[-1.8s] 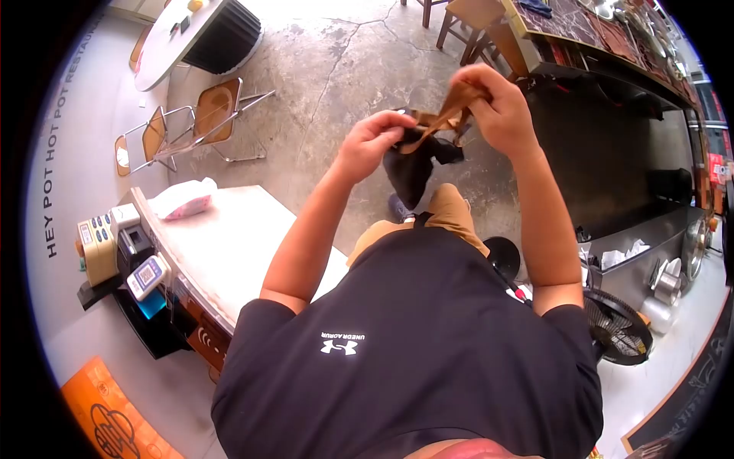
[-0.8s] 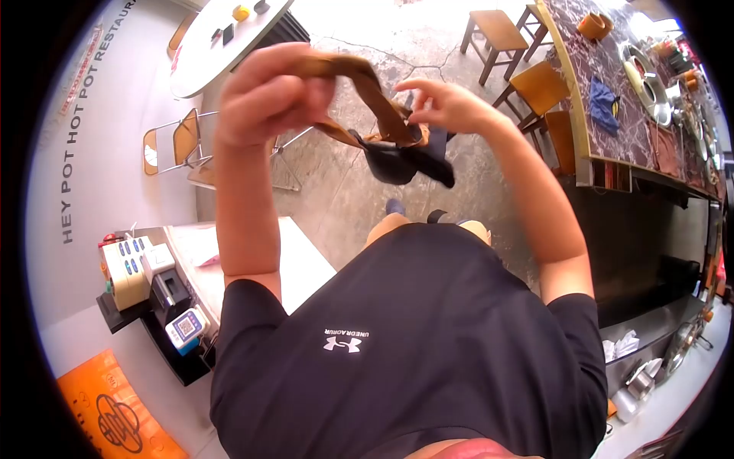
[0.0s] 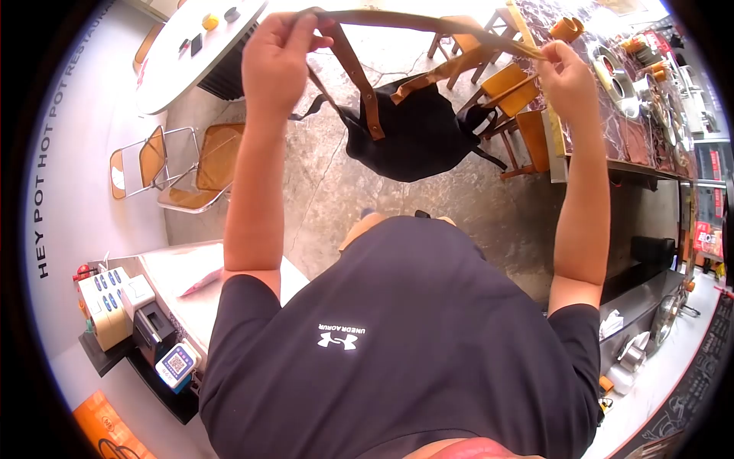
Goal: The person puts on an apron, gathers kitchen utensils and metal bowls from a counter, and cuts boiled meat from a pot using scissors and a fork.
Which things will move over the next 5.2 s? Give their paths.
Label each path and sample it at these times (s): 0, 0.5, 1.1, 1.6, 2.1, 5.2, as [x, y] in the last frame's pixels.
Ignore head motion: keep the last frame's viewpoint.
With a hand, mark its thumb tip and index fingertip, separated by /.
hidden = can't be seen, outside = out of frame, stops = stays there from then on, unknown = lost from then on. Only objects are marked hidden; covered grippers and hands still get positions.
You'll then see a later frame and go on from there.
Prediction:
black apron with brown straps: [411, 129] [450, 163] [331, 160] [376, 139] [526, 236] hidden
left hand: [310, 18]/[315, 17] [386, 61]/[386, 60] [308, 52]/[301, 48] [313, 73]/[303, 71] [352, 83]/[345, 75] unknown
right hand: [535, 54]/[543, 59] [514, 99]/[509, 78] [349, 146]/[351, 138] [542, 52]/[522, 35] [642, 265]/[686, 112] unknown

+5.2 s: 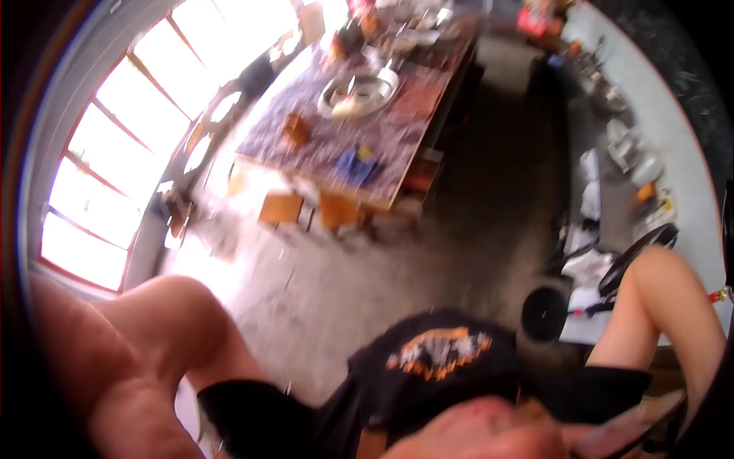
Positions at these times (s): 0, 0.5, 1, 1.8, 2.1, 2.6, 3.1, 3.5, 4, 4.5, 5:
steel mixing bowl: hidden [602, 93] [602, 93] [602, 93] [602, 93] [602, 93] [603, 89] [604, 79] [596, 54] [518, 45] [481, 55]
steel mixing bowl: hidden hidden hidden hidden hidden hidden hidden [586, 71] [585, 63] [521, 44] [476, 85]

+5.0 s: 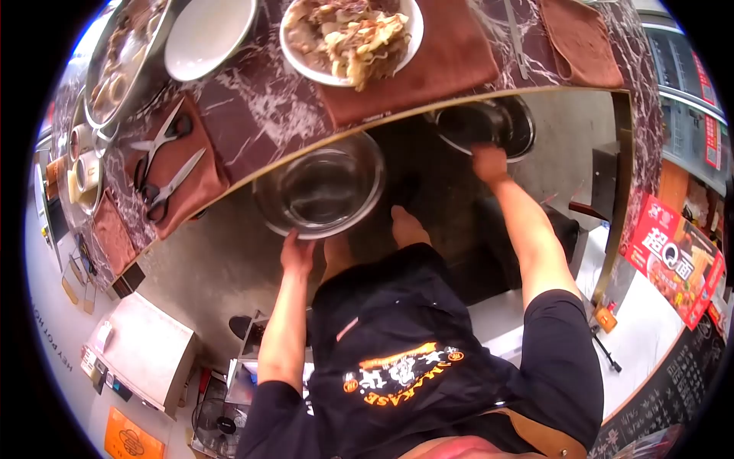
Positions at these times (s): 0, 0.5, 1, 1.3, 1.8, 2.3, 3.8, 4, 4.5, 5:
steel mixing bowl: [484, 126] [496, 120] [492, 108] stops
steel mixing bowl: [321, 186] [275, 190] [271, 172] stops
large perforated steel basin: hidden hidden [446, 442] [429, 444] [406, 423] [399, 414] [410, 426] stops
mesh skimmer with wooden handle: hidden hidden hidden [463, 431] [463, 431] [462, 425] [336, 445] [307, 424] [310, 387] [301, 388]
ladle with long wooden handle: hidden hidden hidden [440, 429] [440, 429] [440, 429] [413, 435] [413, 435] [448, 426] [446, 450]
left hand: [293, 230]/[298, 225] [280, 185]/[285, 181] [349, 192]/[346, 196] [429, 237]/[427, 235] [465, 400]/[469, 394] [464, 415]/[464, 409] [448, 399]/[453, 399] [446, 401]/[451, 395] [466, 404]/[467, 401] [477, 426]/[478, 429]
right hand: [475, 157]/[475, 155] [458, 117]/[468, 106] [477, 331]/[488, 326] [430, 416]/[436, 425] [373, 410]/[379, 410] [366, 411]/[373, 411] [371, 407]/[368, 406] [367, 377]/[367, 375] [374, 339]/[372, 333] [367, 341]/[367, 334]

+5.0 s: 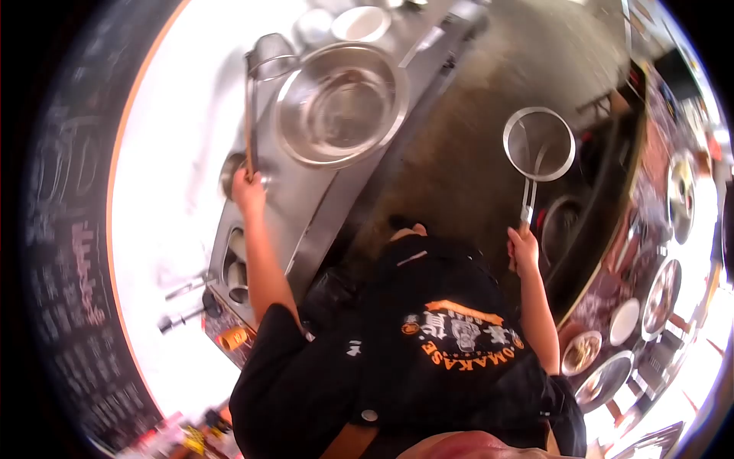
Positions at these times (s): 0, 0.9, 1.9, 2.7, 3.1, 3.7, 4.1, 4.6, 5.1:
mesh skimmer with wooden handle: [538, 149] [575, 121] [591, 389] stops
ladle with long wooden handle: [253, 109] [276, 109] hidden hidden hidden hidden hidden hidden hidden
black-handled kitchen scissors: hidden [627, 236] [627, 236] [627, 236] [627, 235] [625, 234] [658, 305] [650, 317] [652, 310]
thin metal meat fork: hidden hidden [667, 157] [672, 157] [674, 158] [663, 150] [668, 154] [647, 122] [671, 154]
left hand: [255, 173]/[247, 170] [262, 145]/[260, 148] [534, 86]/[532, 83] [663, 146]/[665, 144] [664, 147]/[665, 144] [652, 141]/[651, 140] [657, 142]/[656, 142] [633, 113]/[632, 113] [662, 143]/[661, 143]
right hand: [508, 228]/[512, 235] [550, 218]/[562, 220] [562, 394]/[559, 402] [633, 223]/[628, 222] [634, 230]/[624, 227] [628, 226]/[624, 225] [658, 292]/[651, 311] [652, 315]/[647, 318] [651, 304]/[648, 317]

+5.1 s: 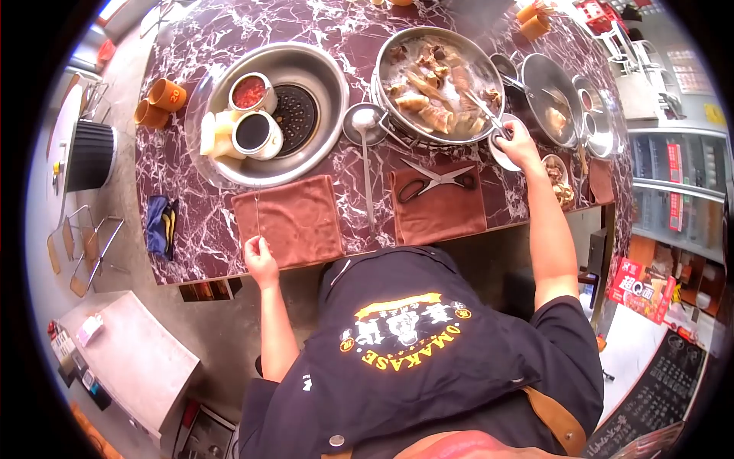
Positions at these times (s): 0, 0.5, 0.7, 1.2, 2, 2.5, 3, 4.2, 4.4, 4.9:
black-handled kitchen scissors: [490, 116] [486, 115] [493, 124] [354, 79] [491, 80] [494, 87] [514, 79] [488, 143] [483, 152] [486, 170]
thin metal meat fork: [258, 218] [263, 213] [261, 210] [250, 221] [305, 159] [388, 96] [458, 56] [289, 120] [284, 108] [296, 154]
rectangular brown meat piece: [461, 80] [461, 80] [465, 74] [316, 69] [304, 85] stops
pale ragged meat piece: hidden hidden hidden hidden [441, 51] [463, 55] [472, 53] [284, 110] stops
left hand: [261, 239]/[261, 238] [264, 235]/[264, 234] [263, 231]/[264, 230] [256, 241]/[256, 240] [294, 188]/[294, 180] [454, 36]/[446, 35] [442, 60]/[441, 59] [292, 129]/[285, 133] [285, 124]/[278, 128] [299, 180]/[300, 176]
right hand: [497, 139]/[506, 127] [489, 133]/[497, 125] [497, 144]/[500, 134] [374, 95]/[376, 77] [502, 107]/[507, 94] [500, 104]/[503, 94] [523, 108]/[527, 90] [508, 171]/[509, 154] [500, 169]/[496, 159] [494, 179]/[487, 165]

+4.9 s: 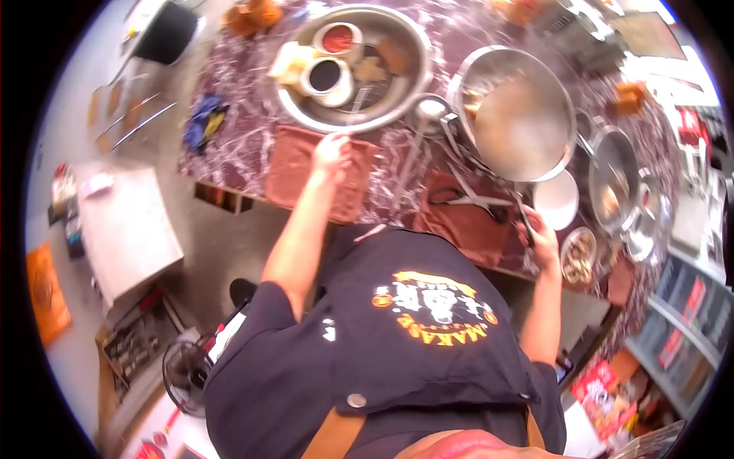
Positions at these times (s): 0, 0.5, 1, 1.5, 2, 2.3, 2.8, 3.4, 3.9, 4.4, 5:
black-handled kitchen scissors: [522, 212] [522, 211] [556, 170] [556, 138] [566, 169] [570, 183] [550, 138] [510, 104] [549, 170] [532, 159] [533, 87]
thin metal meat fork: [354, 112] [370, 124] [382, 128] [376, 129] [451, 89] [494, 71] [514, 76] [401, 61] [407, 82] [411, 97] [372, 123]
small dark meat piece: hidden [527, 80] [527, 80] [527, 80] [527, 80] [524, 67] [544, 71] [422, 40] [412, 70] [402, 78] [402, 78]
long tan meat piece: hidden [500, 105] [500, 105] [500, 105] [500, 105] [500, 105] [500, 105] [500, 105] [500, 105] [503, 104] [487, 33]
left hand: [346, 137]/[349, 134] [355, 151]/[358, 147] [366, 150]/[368, 146] [359, 151]/[362, 148] [473, 74]/[473, 71] [478, 76]/[480, 75] [491, 84]/[497, 82] [385, 84]/[390, 80] [402, 90]/[398, 90] [397, 114]/[397, 115] [357, 150]/[359, 150]
right hand: [525, 224]/[524, 208] [526, 233]/[528, 216] [557, 204]/[567, 189] [556, 160]/[566, 151] [568, 203]/[576, 190] [566, 209]/[575, 197] [545, 168]/[561, 152] [519, 149]/[529, 125] [551, 207]/[561, 190] [538, 194]/[544, 173] [542, 131]/[547, 103]

